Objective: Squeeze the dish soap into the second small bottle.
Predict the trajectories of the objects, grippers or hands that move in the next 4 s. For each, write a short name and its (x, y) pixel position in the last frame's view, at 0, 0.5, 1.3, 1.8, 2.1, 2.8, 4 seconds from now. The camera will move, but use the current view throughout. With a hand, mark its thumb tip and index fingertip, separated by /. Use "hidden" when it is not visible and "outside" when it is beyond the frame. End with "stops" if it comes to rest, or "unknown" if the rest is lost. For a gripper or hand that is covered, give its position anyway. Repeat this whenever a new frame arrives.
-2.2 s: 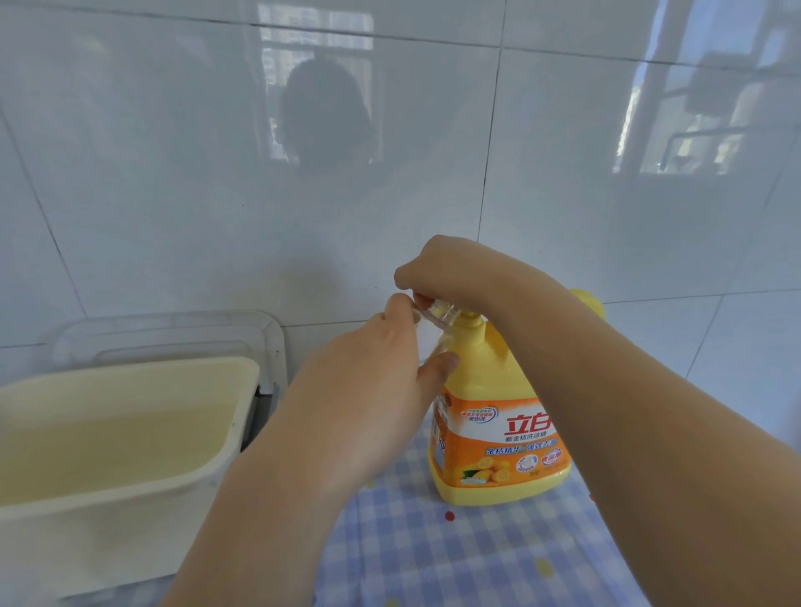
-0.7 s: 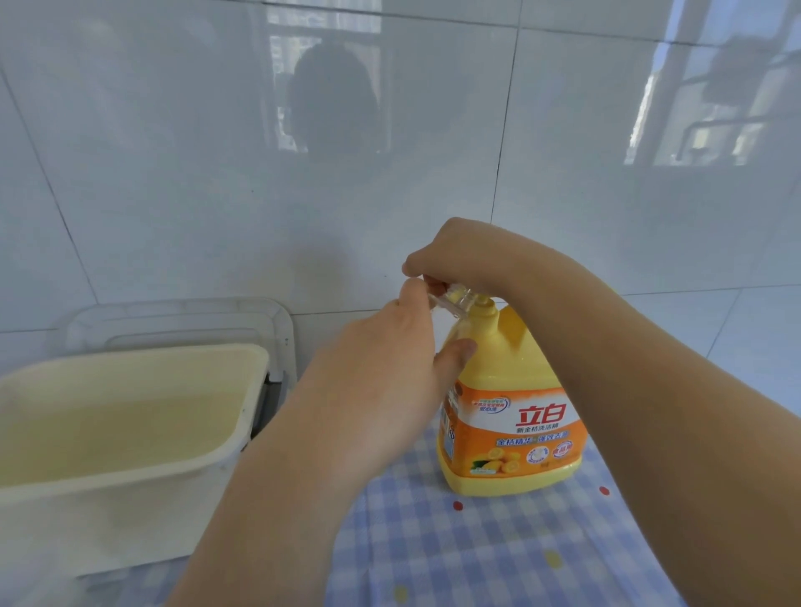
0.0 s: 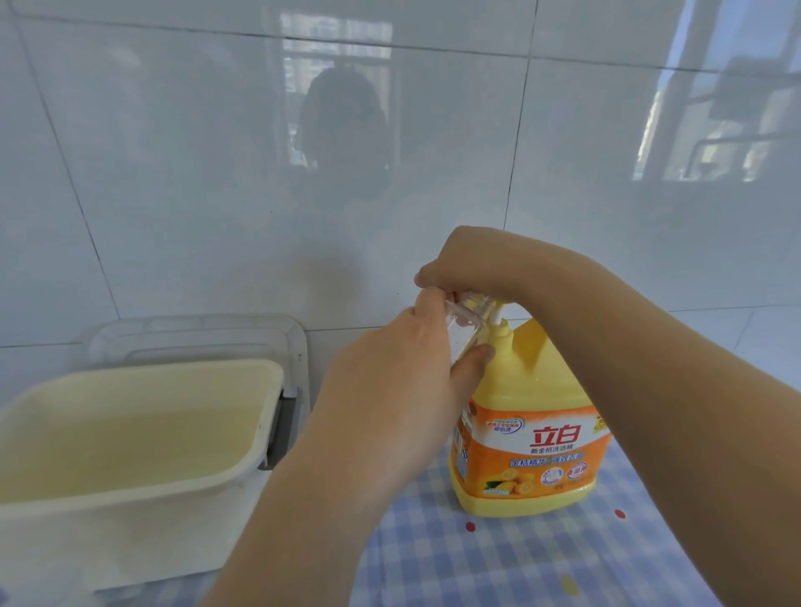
small clear plastic bottle: (458, 333) (458, 338) (454, 343) (457, 333) (458, 335) (456, 348) (453, 349)
left hand: (495, 332)/(459, 303) (495, 340)/(462, 310) (489, 347)/(457, 321) (494, 337)/(461, 312) (494, 342)/(464, 312) (490, 355)/(459, 324) (491, 351)/(458, 326)
right hand: (429, 282)/(446, 302) (417, 297)/(443, 316) (428, 290)/(445, 309) (437, 276)/(449, 301) (420, 278)/(441, 301) (427, 289)/(447, 310) (430, 290)/(450, 304)

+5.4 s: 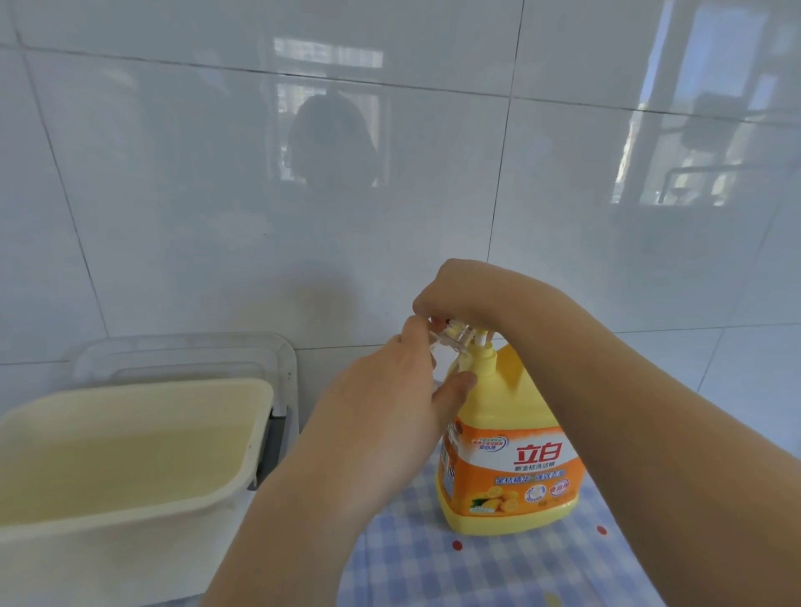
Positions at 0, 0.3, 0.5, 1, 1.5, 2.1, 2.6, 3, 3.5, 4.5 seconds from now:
left hand: (477, 359)/(448, 324) (475, 375)/(447, 345) (475, 377)/(445, 349) (477, 372)/(449, 339) (482, 355)/(450, 329) (476, 364)/(447, 334) (473, 378)/(442, 353) (475, 365)/(444, 335) (474, 362)/(443, 336) (473, 377)/(443, 345)
right hand: (433, 314)/(442, 324) (437, 328)/(443, 326) (435, 327)/(443, 325) (434, 320)/(443, 325) (427, 303)/(430, 326) (422, 305)/(432, 322) (425, 317)/(434, 331) (427, 302)/(434, 322) (421, 296)/(430, 322) (421, 316)/(438, 331)

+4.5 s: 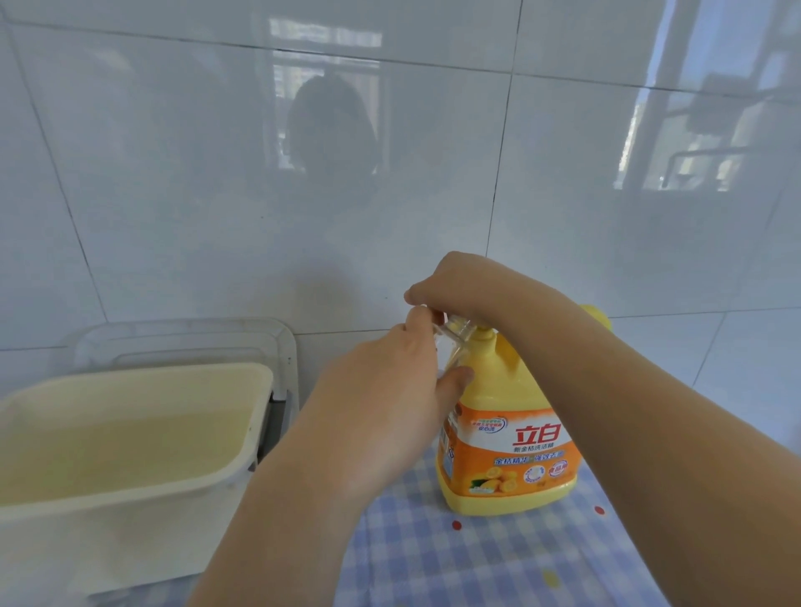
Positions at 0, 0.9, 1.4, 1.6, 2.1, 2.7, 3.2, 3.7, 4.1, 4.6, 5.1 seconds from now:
left hand: (473, 357)/(442, 326) (477, 342)/(445, 312) (470, 363)/(437, 343) (470, 363)/(440, 342) (472, 352)/(441, 322) (477, 342)/(446, 311) (473, 357)/(441, 333) (475, 354)/(446, 323) (479, 342)/(446, 311) (473, 352)/(443, 322) (473, 357)/(444, 330)
right hand: (421, 298)/(438, 313) (415, 286)/(436, 304) (418, 304)/(437, 319) (418, 302)/(436, 319) (419, 294)/(438, 310) (419, 288)/(430, 306) (420, 300)/(436, 312) (426, 299)/(437, 313) (434, 275)/(439, 296) (411, 290)/(433, 313) (417, 296)/(434, 315)

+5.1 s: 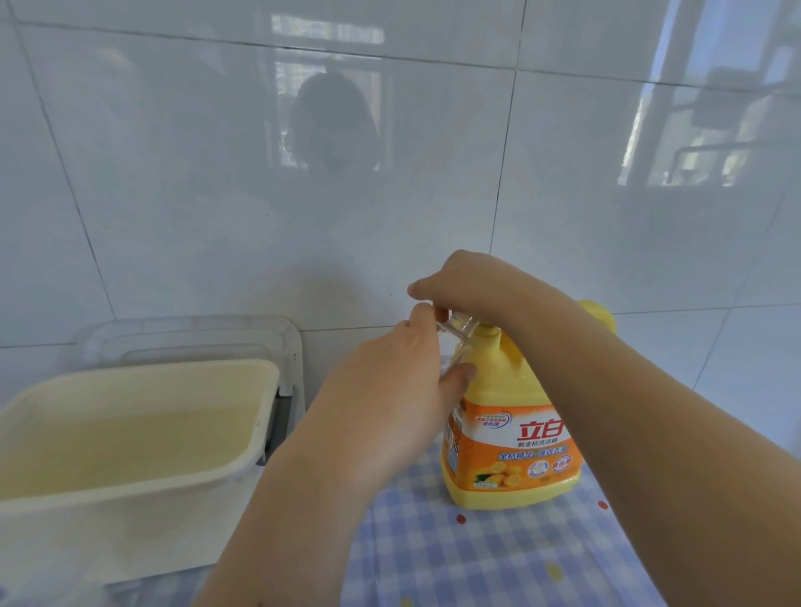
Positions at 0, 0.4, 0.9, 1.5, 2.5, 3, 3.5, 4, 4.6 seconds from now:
small clear plastic bottle: (448, 347) (447, 335) (448, 331) (445, 348) (447, 332) (448, 337) (447, 346) (450, 330) (450, 334)
left hand: (477, 353)/(448, 327) (479, 339)/(449, 310) (481, 335)/(452, 301) (475, 356)/(447, 328) (481, 335)/(452, 302) (479, 344)/(448, 310) (480, 353)/(449, 323) (485, 334)/(456, 293) (484, 337)/(455, 304)

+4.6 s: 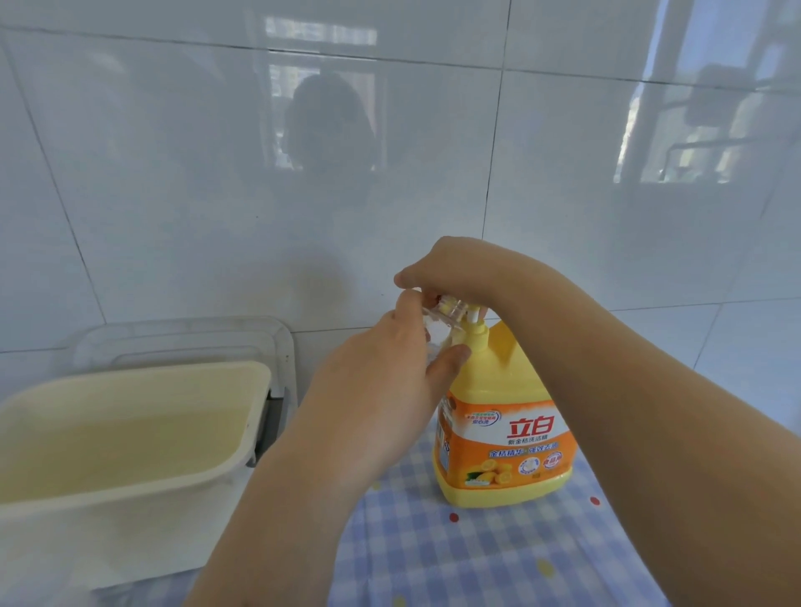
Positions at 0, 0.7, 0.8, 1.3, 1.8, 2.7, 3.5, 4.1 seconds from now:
left hand: (470, 336)/(442, 303) (467, 350)/(436, 324) (467, 348)/(438, 319) (473, 334)/(443, 293) (467, 347)/(440, 311) (464, 346)/(438, 305) (463, 347)/(433, 315) (466, 357)/(435, 328)
right hand: (407, 281)/(425, 305) (404, 295)/(427, 310) (408, 294)/(429, 306) (415, 279)/(423, 303) (409, 288)/(421, 308) (426, 274)/(434, 294) (417, 281)/(426, 306) (425, 294)/(430, 301)

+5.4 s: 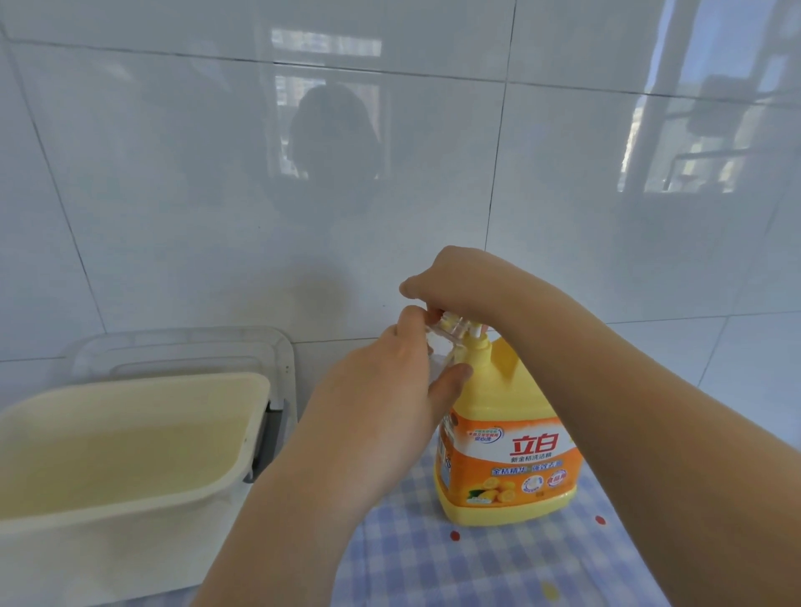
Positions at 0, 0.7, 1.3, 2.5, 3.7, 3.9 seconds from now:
right hand: (420, 293)/(431, 311) (420, 303)/(432, 314) (419, 292)/(431, 311) (420, 299)/(438, 311) (429, 308)/(432, 315) (430, 309)/(437, 310)

